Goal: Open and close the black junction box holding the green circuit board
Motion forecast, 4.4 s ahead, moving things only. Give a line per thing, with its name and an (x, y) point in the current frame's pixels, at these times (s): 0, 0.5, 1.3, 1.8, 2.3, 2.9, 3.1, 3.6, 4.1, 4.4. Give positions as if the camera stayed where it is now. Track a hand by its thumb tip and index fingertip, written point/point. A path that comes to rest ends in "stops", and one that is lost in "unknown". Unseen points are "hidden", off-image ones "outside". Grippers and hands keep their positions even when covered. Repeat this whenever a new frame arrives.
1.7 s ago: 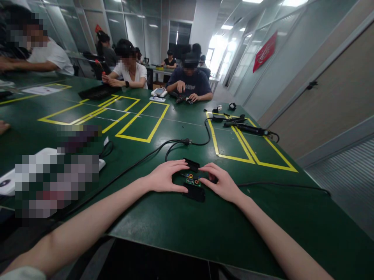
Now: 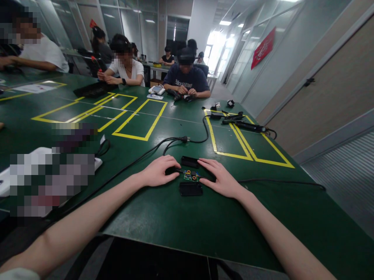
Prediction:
black junction box base: (191, 189) (191, 189) (191, 189) (191, 183) stops
left hand: (196, 174)/(198, 171) (196, 171)/(198, 172) (195, 177)/(198, 181) (198, 175)/(199, 177) (199, 175)/(199, 177) (198, 172)/(200, 174) (197, 172)/(199, 176) (200, 180)/(207, 163) (201, 183)/(207, 171) (201, 183)/(206, 172)
right hand: (218, 179)/(213, 162) (220, 176)/(224, 179) (218, 185)/(212, 185) (219, 178)/(213, 177) (220, 179)/(215, 179) (219, 177)/(214, 177) (219, 179)/(215, 180) (221, 168)/(217, 166) (217, 170)/(214, 159) (216, 173)/(212, 161)

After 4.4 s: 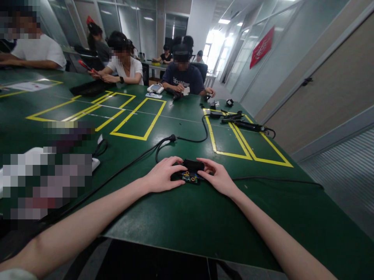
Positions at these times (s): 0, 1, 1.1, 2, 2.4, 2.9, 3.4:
black junction box lid: (193, 166) (188, 174) (188, 174) (192, 181) (193, 181) (193, 180) (196, 184)
left hand: (201, 183)/(205, 171) (200, 183)/(193, 176) (199, 184)/(197, 173) (204, 184)/(203, 177) (212, 188)/(210, 177) (209, 187)/(210, 176) (209, 186)/(217, 179)
right hand: (215, 172)/(212, 160) (214, 184)/(212, 178) (213, 184)/(212, 179) (210, 188)/(207, 179) (209, 186)/(208, 180) (212, 187)/(211, 180) (216, 177)/(206, 175)

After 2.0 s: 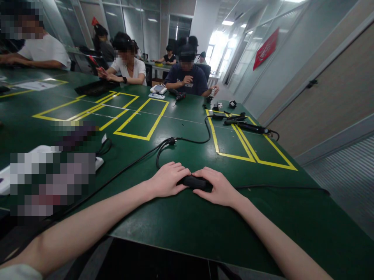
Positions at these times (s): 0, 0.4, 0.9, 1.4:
left hand: (206, 185)/(206, 178) (214, 189)/(212, 178) (211, 188)/(212, 177) (211, 187)/(219, 180)
right hand: (212, 189)/(209, 179) (211, 187)/(210, 181) (215, 188)/(213, 180) (218, 178)/(209, 176)

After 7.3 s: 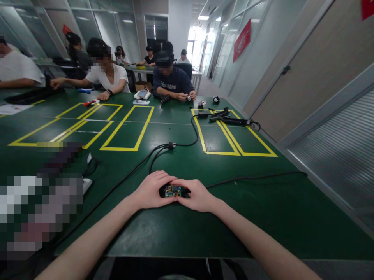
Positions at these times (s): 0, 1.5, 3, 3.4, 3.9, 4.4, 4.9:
green circuit board with black cables: (174, 191) (175, 185) stops
black junction box base: (174, 198) (174, 197) (179, 194) (178, 191) stops
left hand: (194, 198)/(195, 183) (185, 182)/(189, 180) (187, 181)/(181, 188) (187, 183)/(182, 185) (188, 183)/(185, 187) stops
right hand: (193, 199)/(187, 187) (193, 190)/(188, 179) (209, 175)/(218, 186) (206, 179)/(213, 188) (204, 180)/(208, 188) (205, 181)/(210, 187) (205, 179)/(212, 188)

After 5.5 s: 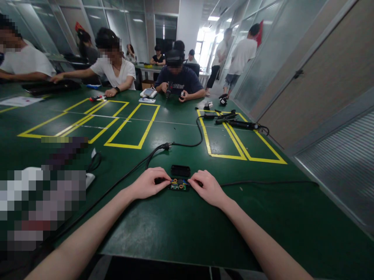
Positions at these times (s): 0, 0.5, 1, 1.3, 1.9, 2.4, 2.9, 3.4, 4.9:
black junction box lid: (181, 170) (181, 170) (180, 172) (180, 172) (178, 181) (180, 184) (182, 184) (181, 184) (185, 186)
left hand: (188, 182)/(189, 186) (188, 182)/(185, 187) (187, 183)/(194, 178) (185, 182)/(193, 172) (186, 184)/(193, 180) (190, 193)/(195, 181) (191, 192)/(199, 182) (194, 190)/(197, 183) (200, 190)/(205, 181)
right hand: (206, 180)/(212, 189) (206, 181)/(210, 184) (207, 179)/(204, 171) (206, 179)/(205, 171) (203, 186)/(205, 182) (204, 194)/(206, 186) (202, 193)/(200, 184) (199, 191)/(197, 183) (203, 190)/(199, 184)

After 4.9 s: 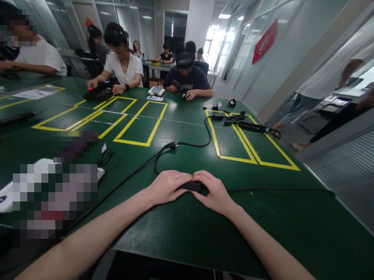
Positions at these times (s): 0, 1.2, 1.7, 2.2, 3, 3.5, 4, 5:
green circuit board with black cables: hidden hidden hidden hidden (273, 165) (283, 163) (257, 169) (186, 184)
black junction box lid: (194, 185) (269, 141) (265, 161) (269, 162) hidden hidden hidden hidden
black junction box base: hidden hidden hidden hidden (265, 165) (268, 165) (248, 174) (188, 200)
left hand: (207, 190)/(212, 181) (203, 186)/(211, 179) (201, 188)/(206, 184) (201, 187)/(206, 183) (201, 188)/(206, 183) (201, 188)/(206, 183) (201, 187)/(207, 183) (204, 205)/(208, 175)
right hand: (210, 190)/(207, 183) (286, 146)/(298, 151) (281, 166)/(287, 166) (286, 166)/(291, 165) (289, 164)/(297, 163) (294, 163)/(299, 161) unknown

